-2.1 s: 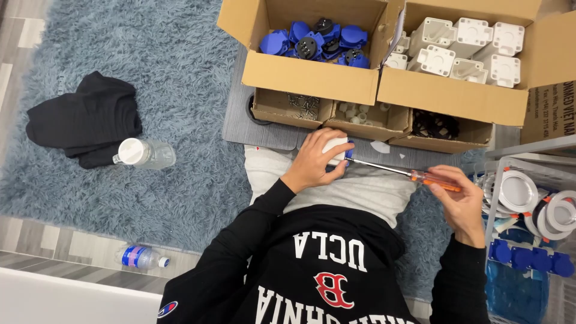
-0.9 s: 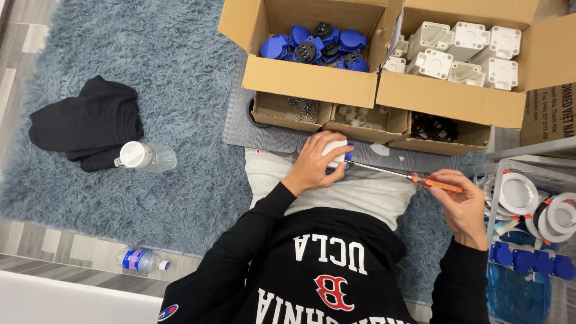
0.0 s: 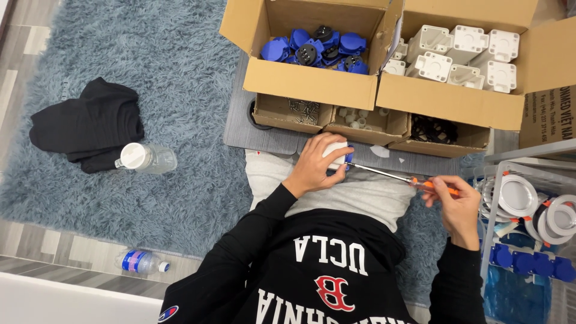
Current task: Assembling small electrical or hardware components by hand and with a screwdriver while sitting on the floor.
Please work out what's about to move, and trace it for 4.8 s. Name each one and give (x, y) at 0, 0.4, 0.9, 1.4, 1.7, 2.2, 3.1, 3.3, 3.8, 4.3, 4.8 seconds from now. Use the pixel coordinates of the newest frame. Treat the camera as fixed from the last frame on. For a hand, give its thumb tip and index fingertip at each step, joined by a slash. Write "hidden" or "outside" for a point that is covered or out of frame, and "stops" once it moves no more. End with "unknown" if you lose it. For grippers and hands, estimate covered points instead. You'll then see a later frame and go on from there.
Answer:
orange-handled screwdriver: (413, 181) (414, 180) (415, 180) (413, 181) (414, 183) (421, 181) (434, 184) (429, 181) (433, 183) (428, 186) (420, 182)
white plastic socket housing: (335, 155) (336, 155) (335, 154) (335, 155) (336, 156) (337, 157) (336, 167) (336, 167) (339, 162) (338, 155) (336, 154)
blue and black flip-lid socket: (348, 157) (348, 157) (348, 156) (348, 157) (349, 157) (351, 155) (352, 171) (352, 171) (351, 165) (350, 156) (350, 156)
left hand: (344, 166)/(351, 150) (344, 165)/(350, 149) (343, 165)/(350, 148) (343, 165)/(349, 149) (343, 166)/(350, 150) (350, 162)/(356, 154) (315, 126)/(310, 126) (337, 157)/(333, 149) (348, 178)/(347, 144) (344, 165)/(350, 153) (346, 165)/(349, 157)
right hand: (436, 181)/(432, 180) (429, 194)/(436, 178) (433, 193)/(438, 185) (434, 187)/(434, 178) (435, 179)/(427, 180) (445, 188)/(442, 183) (459, 194)/(456, 183) (449, 198)/(453, 181) (466, 195)/(468, 188) (463, 192)/(464, 187) (453, 186)/(455, 182)

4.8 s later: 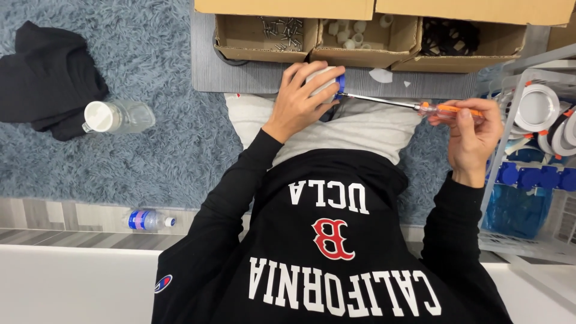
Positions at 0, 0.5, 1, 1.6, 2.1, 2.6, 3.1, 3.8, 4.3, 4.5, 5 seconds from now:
orange-handled screwdriver: (423, 108) (412, 110) (409, 113) (405, 114) (405, 110) (405, 110) (405, 108) (405, 109) (409, 110) stops
right hand: (462, 110)/(465, 104) (442, 115)/(442, 108) (440, 106)/(428, 106) (435, 106)/(422, 108) (427, 117)/(426, 101) (421, 124)/(430, 103) (425, 120)/(437, 103) (426, 117)/(427, 100) (430, 121)/(438, 105) (437, 101)/(425, 104) (433, 117)/(439, 102)

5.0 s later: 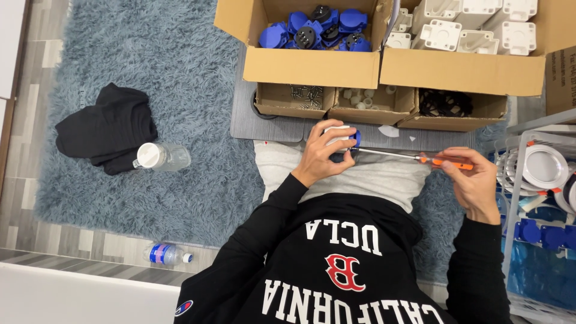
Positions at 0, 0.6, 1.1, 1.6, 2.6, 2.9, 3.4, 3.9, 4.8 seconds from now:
orange-handled screwdriver: (422, 159) (422, 159) (423, 161) (427, 162) (437, 161) (439, 157) (443, 157) (443, 157) (438, 168)
white plastic socket housing: (338, 138) (338, 139) (338, 141) (339, 142) (337, 141) (337, 141) (340, 142) (340, 142) (344, 148)
left hand: (347, 151)/(354, 144) (346, 151)/(353, 144) (348, 152)/(353, 144) (356, 152)/(357, 140) (312, 108)/(313, 101) (341, 139)/(342, 129) (357, 158)/(351, 120) (351, 154)/(348, 125) (355, 161)/(359, 147)
right hand: (444, 166)/(448, 153) (442, 166)/(444, 153) (446, 162)/(442, 157) (452, 166)/(449, 161) (467, 166)/(462, 160) (464, 172)/(465, 156) (480, 163)/(479, 156) (482, 163)/(486, 156) (477, 170)/(480, 167)

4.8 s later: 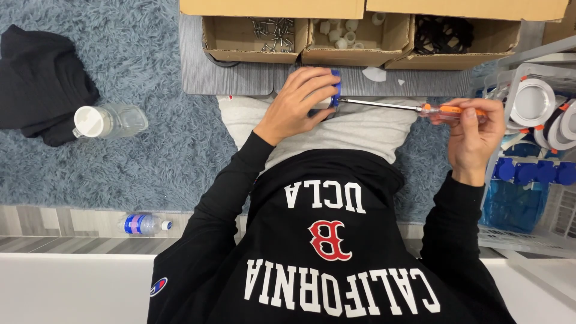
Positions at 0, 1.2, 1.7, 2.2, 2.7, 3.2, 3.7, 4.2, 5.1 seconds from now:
orange-handled screwdriver: (425, 109) (407, 107) (406, 111) (402, 112) (407, 108) stops
left hand: (334, 107)/(338, 90) (328, 105)/(333, 91) stops
right hand: (468, 109)/(471, 105) (432, 116)/(436, 100) (432, 108)/(432, 97) (436, 98)/(422, 101) (428, 120)/(437, 102) (430, 115)/(436, 103) (428, 107)/(430, 100) stops

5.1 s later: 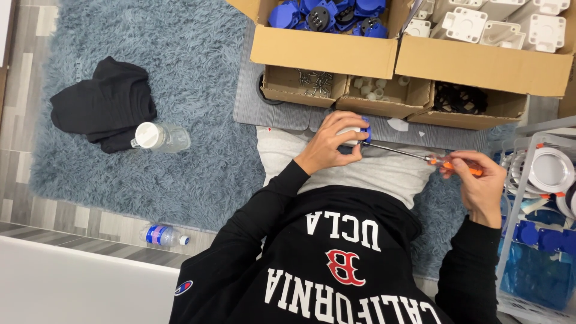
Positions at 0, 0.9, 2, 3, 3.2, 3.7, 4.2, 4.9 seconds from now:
orange-handled screwdriver: (432, 160) (442, 162) (354, 188) (354, 190) (354, 191) (364, 189) stops
white plastic socket housing: (350, 133) (350, 132) (349, 134) (339, 129) (340, 127) (345, 128) stops
blue and black flip-lid socket: (366, 131) (367, 128) (363, 135) (349, 128) (349, 127) (369, 168) stops
left hand: (357, 145)/(366, 138) (363, 143)/(369, 136) (363, 147)/(367, 121) (356, 144)/(363, 118) (357, 145)/(361, 119) (376, 187)/(376, 165) (379, 193)/(375, 170) (380, 192)/(374, 165)
right hand: (455, 161)/(454, 155) (464, 174)/(468, 165) (368, 195)/(366, 180) (365, 179)/(363, 169) (368, 178)/(366, 169) (394, 156)/(387, 148) (384, 164)/(380, 160) (391, 160)/(391, 158)

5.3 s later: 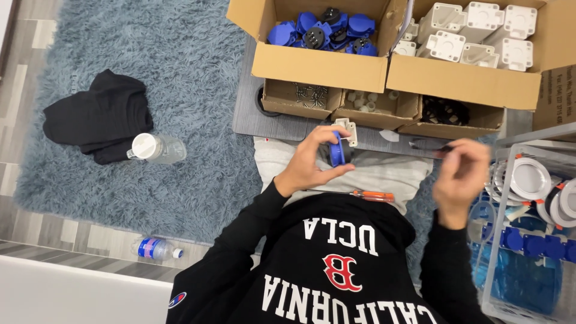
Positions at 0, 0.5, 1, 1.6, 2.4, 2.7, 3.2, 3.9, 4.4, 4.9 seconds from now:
orange-handled screwdriver: (355, 193) (355, 193) (355, 193) (355, 190) (399, 176) (387, 159) (394, 156) (385, 158) (386, 155) (377, 161)
blue and black flip-lid socket: (338, 150) (333, 151) (320, 143) (312, 134) (311, 125) (319, 128) (329, 130) (330, 126) (322, 118) (328, 123)
thin black rubber gasket: (430, 147) (484, 122) hidden hidden hidden hidden hidden hidden hidden hidden
left hand: (351, 169)/(337, 143) (337, 165)/(325, 139) (309, 140)/(322, 129) (292, 125)/(315, 111) (299, 113)/(314, 111) (312, 116)/(326, 115) (325, 115)/(337, 119) (327, 111)/(340, 118) (317, 104)/(331, 107) (325, 107)/(337, 113)
right hand: (453, 152)/(456, 147) (492, 127)/(496, 121) (443, 151)/(440, 147) (361, 197)/(362, 189) (415, 194)/(411, 170) (413, 176)/(404, 162) (419, 167)/(406, 159) (403, 179)/(396, 161) (406, 173)/(401, 158) (394, 185)/(388, 165)

